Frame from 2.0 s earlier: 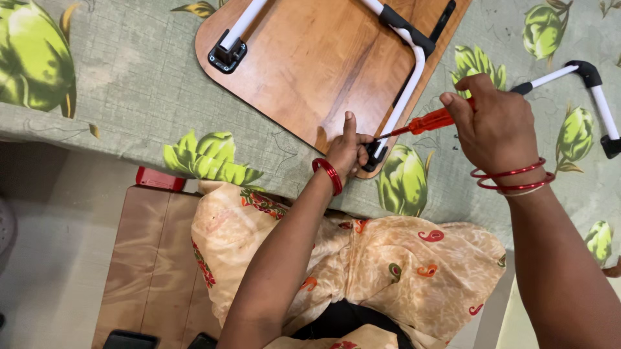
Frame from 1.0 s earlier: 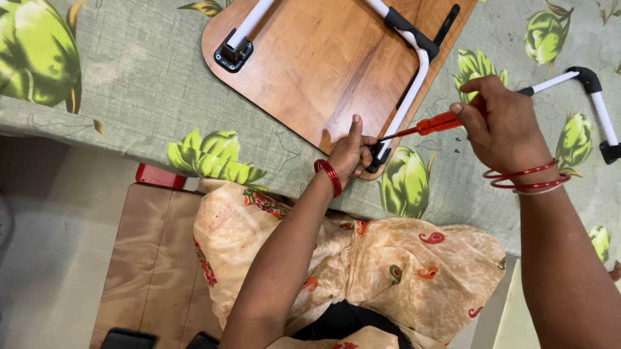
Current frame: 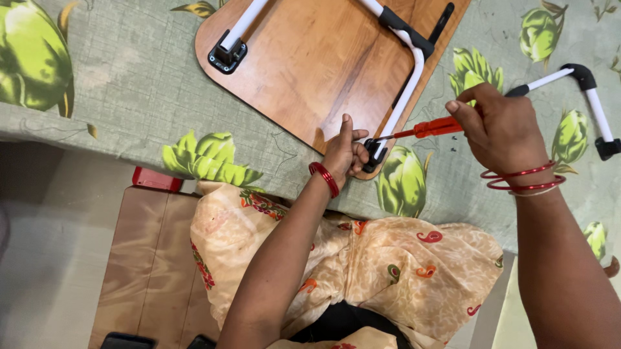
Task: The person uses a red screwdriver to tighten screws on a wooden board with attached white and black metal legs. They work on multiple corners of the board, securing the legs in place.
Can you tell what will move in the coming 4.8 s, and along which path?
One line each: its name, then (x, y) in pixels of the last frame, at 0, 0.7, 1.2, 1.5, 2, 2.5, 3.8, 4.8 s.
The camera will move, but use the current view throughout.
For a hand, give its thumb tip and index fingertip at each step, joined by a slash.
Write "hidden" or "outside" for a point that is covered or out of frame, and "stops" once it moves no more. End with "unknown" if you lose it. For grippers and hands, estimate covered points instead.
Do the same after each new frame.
red screwdriver: (437, 127) (448, 116) (448, 134) (466, 147) (476, 175) (430, 186) (321, 119) (371, 112)
wooden board with attached metal leg: (330, 60) (330, 60) (330, 60) (330, 60) (330, 60) (330, 60) (335, 23) (328, 22)
left hand: (347, 111)/(370, 134) (360, 148)/(364, 133) (366, 137)/(370, 131) (366, 138)/(366, 136) (413, 169)/(409, 169) (410, 163)/(410, 157) (211, 63)/(180, 17) (188, 62)/(174, 84)
right hand: (453, 106)/(466, 108) (484, 99)/(489, 111) (486, 115)/(485, 127) (515, 134)/(505, 152) (507, 200)/(493, 194) (438, 212)/(433, 196) (335, 150)/(325, 143) (367, 148)/(365, 140)

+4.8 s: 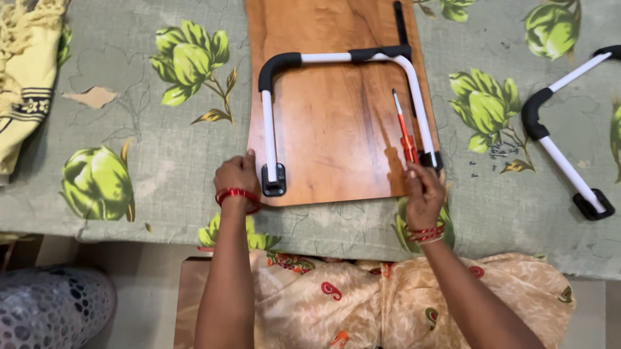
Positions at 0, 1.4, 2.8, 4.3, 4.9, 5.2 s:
red screwdriver: (406, 139) (306, 155) hidden hidden hidden hidden
wooden board with attached metal leg: (340, 82) (318, 95) stops
left hand: (250, 151)/(247, 167) (257, 186)/(248, 153) (276, 193)/(277, 182) (278, 195)/(268, 189) (281, 214)/(245, 175) (277, 216)/(256, 179)
right hand: (413, 173)/(408, 165) (306, 146)/(303, 123) (264, 189)/(268, 180) (257, 192)/(277, 177) (254, 182)/(270, 168) (269, 206)/(259, 181)

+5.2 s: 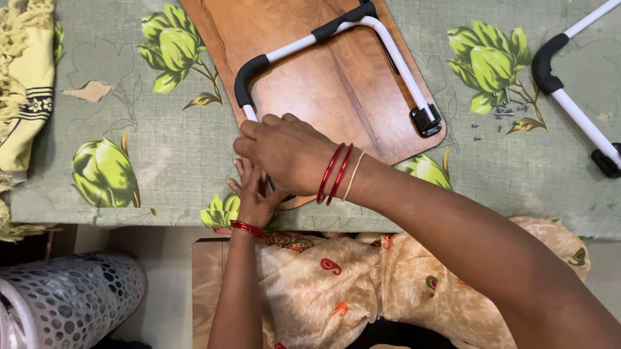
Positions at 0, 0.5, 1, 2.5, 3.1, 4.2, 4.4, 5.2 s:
left hand: (290, 190)/(267, 156) (288, 191)/(268, 155) (284, 187)/(282, 170) (286, 183)/(274, 156) (273, 164)/(262, 156) (281, 162)/(268, 144) (275, 165)/(271, 151) (278, 173)/(254, 141)
right hand: (263, 180)/(250, 156) (263, 175)/(249, 154) (258, 190)/(251, 161) (265, 188)/(250, 161) (251, 165)/(261, 145) (263, 168)/(254, 164) (255, 174)/(252, 162) (271, 177)/(266, 160)

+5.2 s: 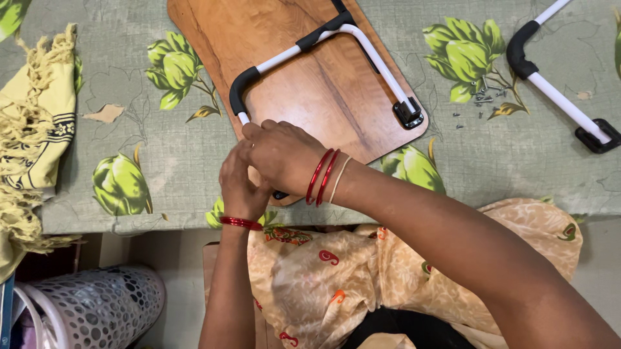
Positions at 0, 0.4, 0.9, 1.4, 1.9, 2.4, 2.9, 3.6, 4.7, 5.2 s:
left hand: (277, 174)/(252, 145) (277, 194)/(251, 171) (276, 193)/(256, 154) (278, 190)/(267, 178) (277, 193)/(261, 176) (277, 189)/(257, 179) (275, 192)/(262, 189) (280, 187)/(261, 154) (279, 191)/(265, 170) (276, 191)/(267, 179)
right hand: (264, 175)/(258, 160) (265, 173)/(258, 157) (260, 164)/(249, 148) (257, 169)/(246, 152) (256, 172)/(248, 146) (244, 176)/(248, 154) (253, 168)/(258, 147) (258, 173)/(243, 152) (244, 154)/(260, 134) (241, 158)/(254, 139)

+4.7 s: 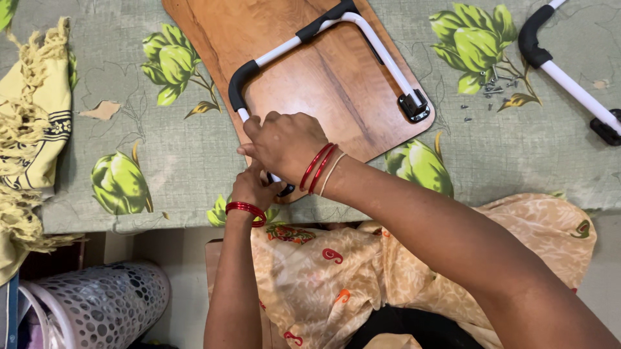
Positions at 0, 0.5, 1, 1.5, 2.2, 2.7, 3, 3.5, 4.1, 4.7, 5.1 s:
red screwdriver: hidden hidden hidden hidden hidden (319, 126) (328, 128) (331, 131) (332, 134) (349, 123) (488, 84)
left hand: (283, 185)/(268, 165) (280, 186)/(270, 174) (281, 188)/(268, 171) (277, 188)/(262, 168) (280, 187)/(264, 166) (271, 169)/(256, 154) (268, 170)/(267, 170) (271, 174)/(267, 165) (272, 161)/(270, 163) (312, 151)/(311, 159) (418, 114)/(417, 122)
right hand: (244, 151)/(260, 129) (240, 155)/(253, 134) (252, 162)/(259, 145) (262, 167)/(255, 153) (253, 158)/(253, 145) (329, 108)/(342, 108) (347, 115)/(353, 121) (353, 119)/(356, 124) (357, 125)/(358, 132) (383, 119)/(380, 125) (532, 110)/(530, 106)

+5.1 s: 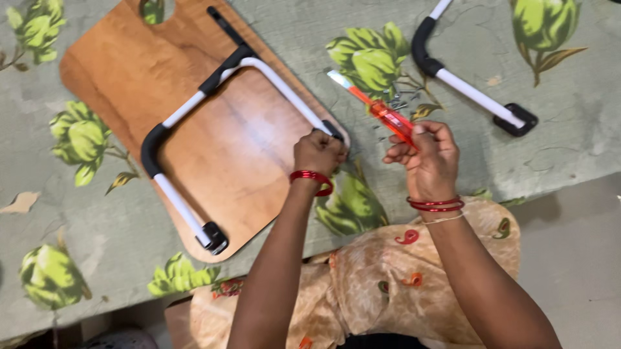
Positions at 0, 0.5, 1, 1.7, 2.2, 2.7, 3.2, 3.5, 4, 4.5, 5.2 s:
red screwdriver: (380, 111) (428, 109) (364, 140) (297, 164) (291, 151) (279, 94) (294, 126) (346, 193) (357, 198) (353, 191) (352, 187)
wooden board with attached metal leg: (199, 107) (199, 107) (199, 107) (199, 107) (189, 117) (152, 159) (163, 159) stops
left hand: (336, 142)/(337, 149) (365, 127)/(369, 125) (328, 143)/(325, 141) (203, 182)/(154, 176) (201, 187)/(182, 198) (236, 202)/(234, 223) (284, 189)/(275, 191) (306, 169)/(300, 147) (308, 158)/(301, 143) (305, 155)/(297, 138) (305, 153)/(297, 137)
right hand: (420, 130)/(418, 125) (446, 139)/(446, 130) (363, 171)/(362, 155) (297, 194)/(300, 181) (294, 178)/(294, 171) (286, 126)/(286, 112) (326, 151)/(317, 135) (367, 211)/(359, 197) (368, 203)/(365, 208) (367, 197)/(361, 202) (364, 192)/(360, 199)

